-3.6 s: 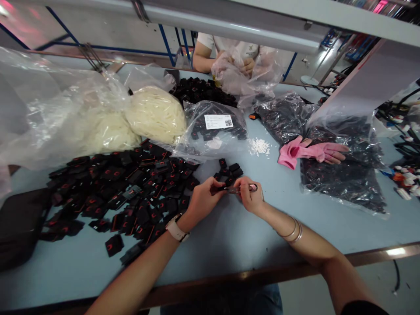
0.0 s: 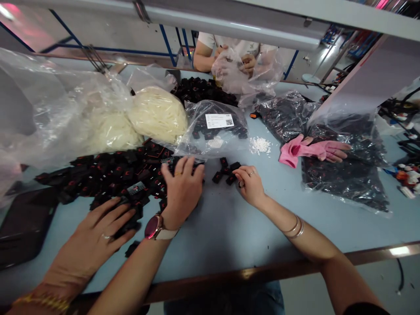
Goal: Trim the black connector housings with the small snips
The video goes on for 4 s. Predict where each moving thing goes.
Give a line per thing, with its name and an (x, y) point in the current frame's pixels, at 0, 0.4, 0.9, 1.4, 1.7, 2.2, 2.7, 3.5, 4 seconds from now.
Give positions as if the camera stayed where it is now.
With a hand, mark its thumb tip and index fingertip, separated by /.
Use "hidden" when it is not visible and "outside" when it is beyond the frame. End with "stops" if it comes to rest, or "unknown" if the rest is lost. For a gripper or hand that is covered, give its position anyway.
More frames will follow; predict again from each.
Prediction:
small metal snips: (240, 180) (241, 179) (268, 156) (274, 156) (273, 154) (272, 154) (242, 179) (233, 191) (233, 192)
black connector housing: (217, 177) (217, 179) (229, 193) (229, 193) (229, 193) (229, 193) (221, 186) stops
left hand: (204, 176)/(210, 168) (216, 183)/(220, 180) (230, 196)/(231, 193) (230, 196)/(230, 193) (230, 196)/(231, 193) (230, 195)/(231, 192) (224, 189)/(223, 186) stops
right hand: (239, 176)/(231, 174) (240, 176)/(233, 173) (266, 156)/(263, 153) (269, 156)/(272, 160) (269, 155)/(270, 156) (268, 155)/(268, 156) (233, 181)/(231, 182) (235, 192)/(224, 189) (234, 191)/(222, 188)

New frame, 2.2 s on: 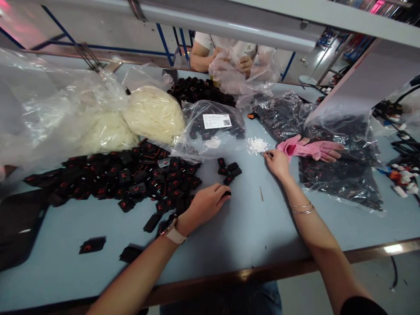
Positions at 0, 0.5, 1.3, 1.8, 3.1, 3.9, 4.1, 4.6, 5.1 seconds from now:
small metal snips: (269, 155) (239, 180) (230, 192) (231, 193) (230, 192) (233, 187) (233, 189) (236, 187) (231, 194)
black connector housing: (226, 193) (218, 187) stops
left hand: (227, 196)/(228, 193) (222, 190)/(220, 187) stops
right hand: (265, 155)/(265, 156) (230, 181)/(228, 183) (232, 192)/(221, 190) (231, 192)/(220, 188) (230, 192)/(219, 190) (228, 190)/(225, 187) (228, 191)/(225, 188) (226, 186)/(226, 186) (231, 191)/(223, 192)

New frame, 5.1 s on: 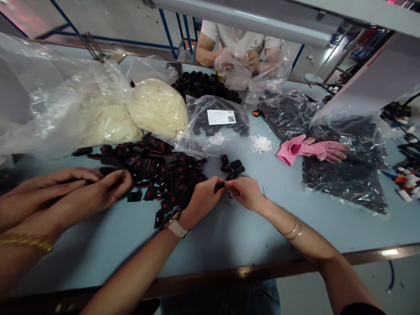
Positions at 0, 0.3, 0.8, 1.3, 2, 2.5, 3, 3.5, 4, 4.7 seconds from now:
small metal snips: (233, 192) (228, 200) (238, 190) (238, 186) (236, 189) (233, 196) (239, 183) (238, 184) (233, 191) (230, 200)
right hand: (233, 189)/(226, 189) (230, 193)/(221, 191) (234, 188)/(226, 182) (230, 185)/(228, 178) (230, 187)/(227, 182) (231, 192)/(224, 189) (228, 183)/(232, 180) (228, 184)/(233, 180) (235, 189)/(228, 187) (230, 196)/(223, 193)

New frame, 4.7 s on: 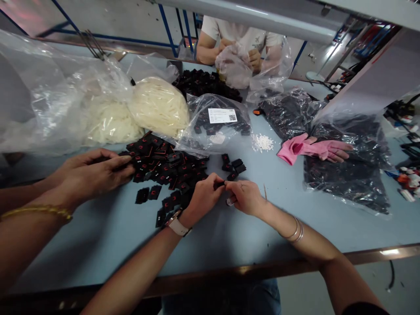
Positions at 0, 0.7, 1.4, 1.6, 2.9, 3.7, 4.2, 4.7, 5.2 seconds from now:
small metal snips: (231, 199) (251, 182) (242, 187) (241, 186) (244, 185) (242, 184) (245, 183) (259, 174) hidden
left hand: (223, 185)/(221, 185) (223, 186)/(221, 184) (224, 186)/(222, 185) (223, 187)/(221, 185) (224, 186)/(221, 185) (224, 185)/(221, 185) (224, 186)/(221, 185) (200, 173)/(199, 167) (214, 180)/(220, 171)
right hand: (231, 195)/(224, 192) (250, 175)/(236, 180) (238, 179)/(231, 186) (238, 179)/(231, 187) (240, 177)/(233, 185) (236, 177)/(231, 185) (242, 173)/(234, 183) (258, 164)/(248, 166) (233, 180)/(221, 170)

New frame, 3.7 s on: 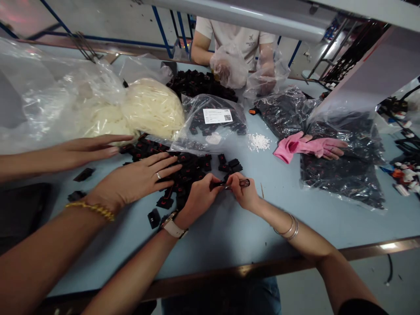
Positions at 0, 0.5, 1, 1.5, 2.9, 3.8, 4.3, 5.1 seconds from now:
small metal snips: (239, 184) (242, 183) (256, 173) hidden (263, 153) (262, 153) (262, 155) (260, 156)
black connector housing: hidden hidden (230, 176) hidden (234, 186) (232, 185) (228, 187) (223, 180)
black connector housing: hidden hidden (234, 165) (232, 166) (238, 197) stops
left hand: (221, 186)/(219, 185) (221, 186)/(218, 186) (196, 174)/(196, 168) (212, 180)/(217, 171) (224, 192)/(232, 191) (228, 191)/(233, 185) (228, 192)/(231, 186) (219, 185)/(225, 179)
right hand: (232, 177)/(228, 185) (238, 173)/(231, 183) (254, 163)/(244, 166) (231, 180)/(218, 171) (258, 153)/(254, 152) (261, 155)/(257, 153) (259, 157)/(257, 157) (259, 159)/(257, 158)

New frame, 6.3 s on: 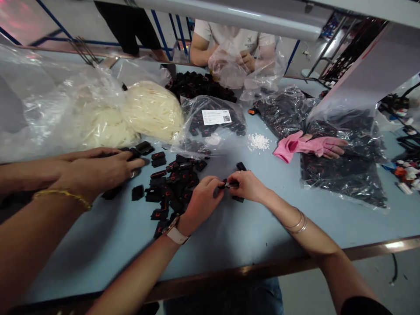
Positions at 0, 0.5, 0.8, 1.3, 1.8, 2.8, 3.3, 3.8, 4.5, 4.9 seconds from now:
small metal snips: (233, 184) (236, 180) (236, 182) (234, 181) (236, 181) (240, 174) (238, 179) (237, 184) (237, 183) (244, 179)
black connector housing: (220, 186) (217, 181) (217, 180) (218, 182) (219, 182) (219, 178) (218, 179) (218, 180) stops
left hand: (220, 188)/(223, 189) (220, 184)/(220, 183) (220, 183)/(219, 182) (220, 185)/(221, 185) (220, 184)/(221, 186) (218, 181)/(218, 181) (219, 182)/(220, 183) (220, 183)/(220, 183) (220, 184)/(219, 184) (219, 186)/(218, 186)
right hand: (231, 189)/(226, 187) (231, 182)/(223, 181) (229, 182)/(222, 180) (226, 183)/(224, 185) (230, 183)/(226, 183) (229, 174)/(227, 175) (227, 180)/(229, 178) (231, 183)/(226, 182) (228, 181)/(223, 178) (243, 169)/(232, 180)

